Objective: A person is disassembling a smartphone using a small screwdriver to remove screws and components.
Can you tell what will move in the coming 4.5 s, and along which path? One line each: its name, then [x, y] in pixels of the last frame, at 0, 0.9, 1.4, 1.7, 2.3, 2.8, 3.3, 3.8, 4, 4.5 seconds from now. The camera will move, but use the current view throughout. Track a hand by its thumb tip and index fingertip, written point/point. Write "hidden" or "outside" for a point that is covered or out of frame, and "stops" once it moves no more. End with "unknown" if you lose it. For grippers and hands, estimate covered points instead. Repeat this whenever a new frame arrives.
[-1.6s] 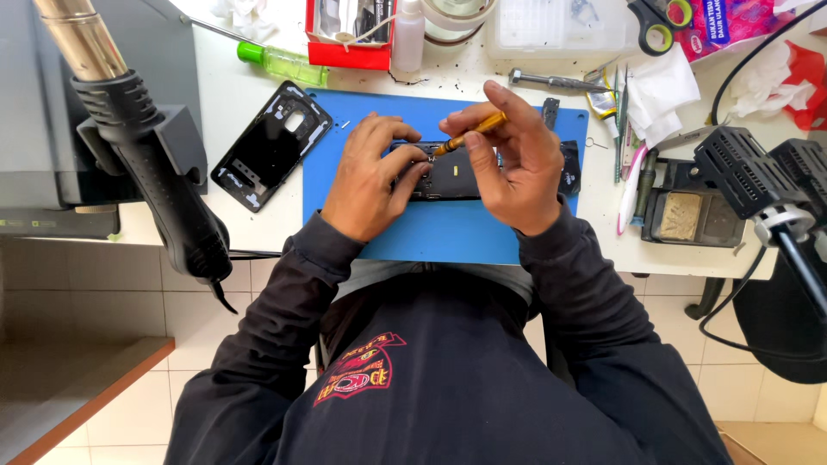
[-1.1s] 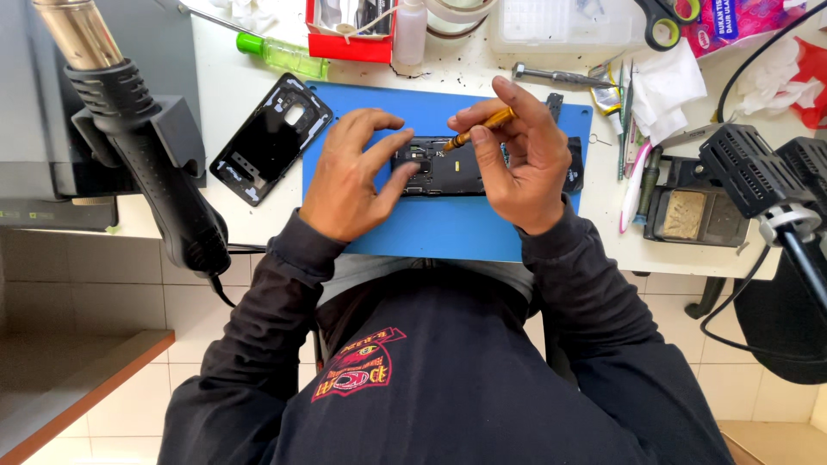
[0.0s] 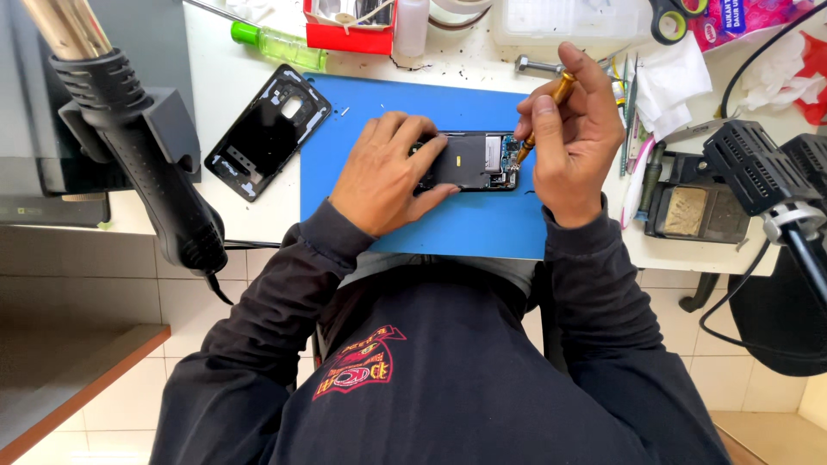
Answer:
gold screwdriver: [544, 116] [508, 132] [511, 123] [510, 124] [494, 128] [492, 133] [493, 132] [468, 121] stops
black midframe with charging coil: [452, 160] [441, 157] [445, 163] [444, 163] [443, 164] [443, 165] [445, 165] [436, 166] stops
left hand: [455, 190]/[440, 141] [433, 179]/[423, 175] [411, 158]/[405, 149] [413, 153]/[407, 147] [405, 155]/[412, 130] [425, 170]/[422, 130] [427, 171]/[424, 134] [430, 192]/[420, 133] stops
right hand: [546, 96]/[562, 50] [506, 104]/[504, 66] [473, 122]/[486, 75] [470, 126]/[484, 77] [463, 141]/[464, 88] [466, 144]/[464, 103] [469, 144]/[465, 108] [441, 143]/[437, 110] stops

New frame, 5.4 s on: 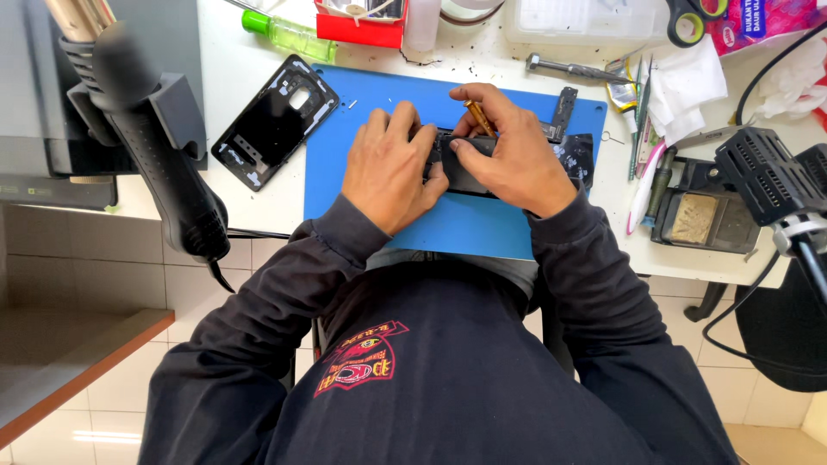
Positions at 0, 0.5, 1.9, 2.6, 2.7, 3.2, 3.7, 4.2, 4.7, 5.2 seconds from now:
gold screwdriver: [481, 119] [481, 119] [496, 93] [444, 113] [446, 112] [440, 118] [434, 124] [427, 131] [420, 134] [433, 122]
opened smartphone body: [465, 165] [465, 166] [449, 162] [438, 159] [439, 159] [417, 166] [454, 159] [469, 156] [465, 159] [456, 161]
black midframe with charging coil: [452, 164] [454, 164] [436, 161] stops
left hand: [435, 163]/[420, 151] [435, 161]/[420, 151] [397, 101]/[396, 60] [406, 143]/[414, 127] [405, 144]/[415, 128] [395, 152]/[417, 128] [420, 147]/[414, 144] [425, 150]/[412, 140] [425, 179]/[413, 141] [425, 184]/[421, 135]
right hand: [458, 141]/[449, 98] [460, 142]/[450, 98] [493, 62]/[495, 23] [432, 107]/[439, 76] [436, 104]/[442, 75] [404, 133]/[414, 103] [412, 137]/[390, 110] [411, 143]/[387, 122] [419, 137]/[394, 114] [417, 131]/[403, 106]

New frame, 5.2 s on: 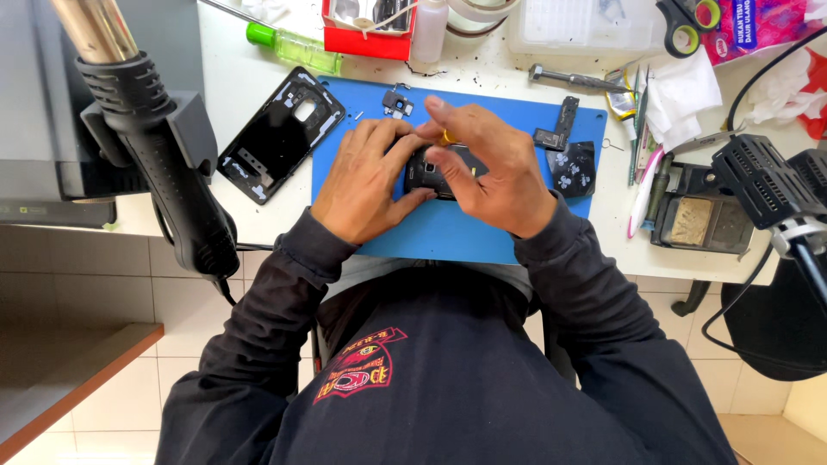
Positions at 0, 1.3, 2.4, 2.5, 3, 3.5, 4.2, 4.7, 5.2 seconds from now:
gold screwdriver: [447, 136] [544, 120] [499, 144] [501, 144] [499, 135] [505, 118] [544, 149] [546, 100] [542, 89]
black midframe with charging coil: [443, 171] [443, 171] [453, 170] [453, 171] [452, 170] [415, 145] [492, 103] [468, 99] [462, 96]
left hand: [430, 194]/[426, 145] [463, 205]/[433, 157] [432, 198]/[423, 133] [431, 200]/[422, 131] [420, 195]/[420, 142] [403, 162]/[409, 141] [475, 144]/[480, 121] [432, 162]/[410, 136] [388, 148]/[376, 140]
right hand: [430, 144]/[418, 120] [545, 109]/[565, 53] [472, 154]/[471, 151] [471, 155]/[470, 152] [454, 146]/[462, 148] [486, 116]/[465, 126] [507, 149]/[503, 139] [519, 94]/[509, 82] [518, 91]/[501, 78]

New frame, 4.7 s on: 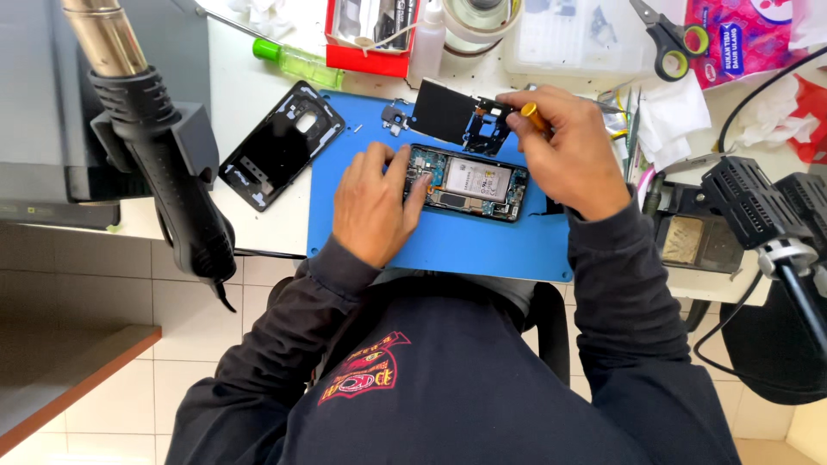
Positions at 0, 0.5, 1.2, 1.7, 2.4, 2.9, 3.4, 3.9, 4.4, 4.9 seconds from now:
gold screwdriver: [536, 120] [533, 109] [470, 103] [385, 97] [420, 112] [395, 104] [538, 149] [532, 183] [528, 184] [533, 177]
opened smartphone body: [467, 183] [462, 185] [462, 185] [462, 185] [462, 185] [462, 185] [467, 185] [461, 186] [461, 186] [449, 181]
black phone back cover: [282, 146] [282, 146] [308, 147] [314, 172] [325, 169] [342, 154] stops
black midframe with charging coil: [460, 118] [456, 113] [393, 113] [335, 147] [338, 144] [355, 136] [365, 126] stops
small black camera bezel: [395, 119] [395, 119] hidden hidden [402, 113] [358, 131] [365, 131] stops
left hand: [427, 176]/[406, 150] [384, 161]/[372, 154] [354, 159]/[331, 133] [341, 182]/[312, 183] [348, 180]/[322, 154] [367, 164]/[342, 127] [411, 178]/[411, 168] [430, 194]/[424, 193] [445, 198]/[434, 183] [502, 194]/[497, 168]
right hand: [510, 113]/[501, 102] [510, 111]/[494, 98] [445, 107]/[424, 96] [367, 99]/[348, 92] [410, 128]/[399, 102] [370, 120]/[377, 123] [508, 149]/[502, 142] [513, 187]/[511, 167] [516, 194]/[515, 170] [526, 187]/[523, 165]

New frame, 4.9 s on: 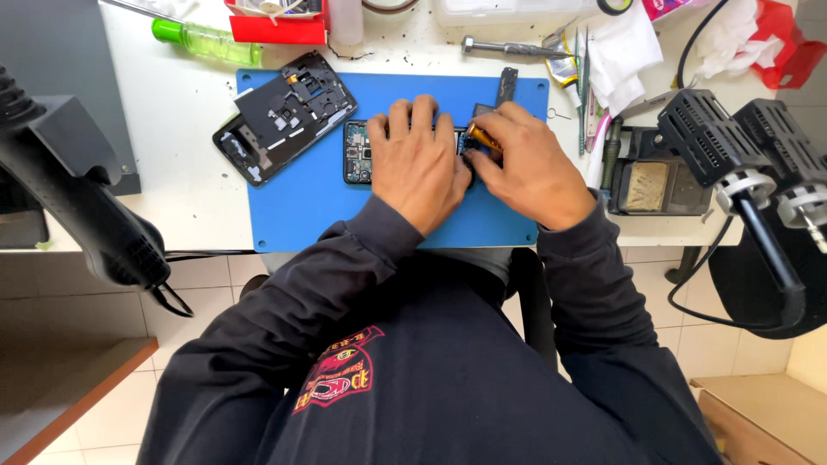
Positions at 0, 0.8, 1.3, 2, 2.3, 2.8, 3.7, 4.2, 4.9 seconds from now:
gold screwdriver: [483, 138] [484, 138] [484, 138] [488, 141] [490, 134] [505, 123] [494, 135] [458, 174] [451, 177]
silver phone battery: hidden hidden hidden [458, 79] [453, 89] [432, 87] stops
left hand: [454, 160]/[444, 133] [461, 159]/[455, 135] [445, 150]/[450, 135] [452, 66]/[466, 68] [441, 79]/[466, 65] [400, 194]/[397, 140] [379, 189]/[369, 154] [426, 184]/[420, 181] [427, 178]/[416, 182]
right hand: [477, 150]/[471, 126] [477, 149]/[469, 127] [471, 149]/[467, 122] [472, 155]/[467, 133] [475, 153]/[475, 131] [490, 128]/[478, 117] [490, 139]/[480, 135] [453, 188]/[446, 166] [450, 189]/[445, 177]

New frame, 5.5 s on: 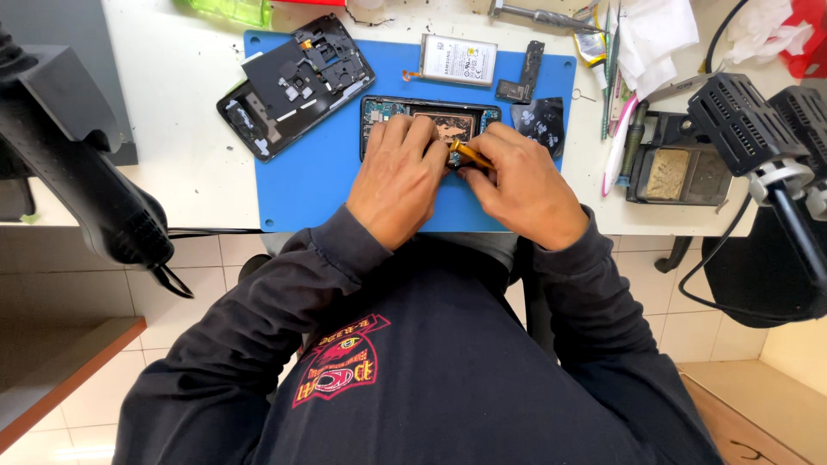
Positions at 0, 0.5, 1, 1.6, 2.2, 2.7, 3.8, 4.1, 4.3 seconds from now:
left hand: [441, 164]/[434, 160] [443, 163]/[435, 162] [441, 167]/[433, 166] [438, 169]/[434, 164] [439, 167]/[435, 160] [381, 152]/[396, 145] [376, 153]/[375, 148] [380, 154]/[373, 156] [377, 155]/[374, 160]

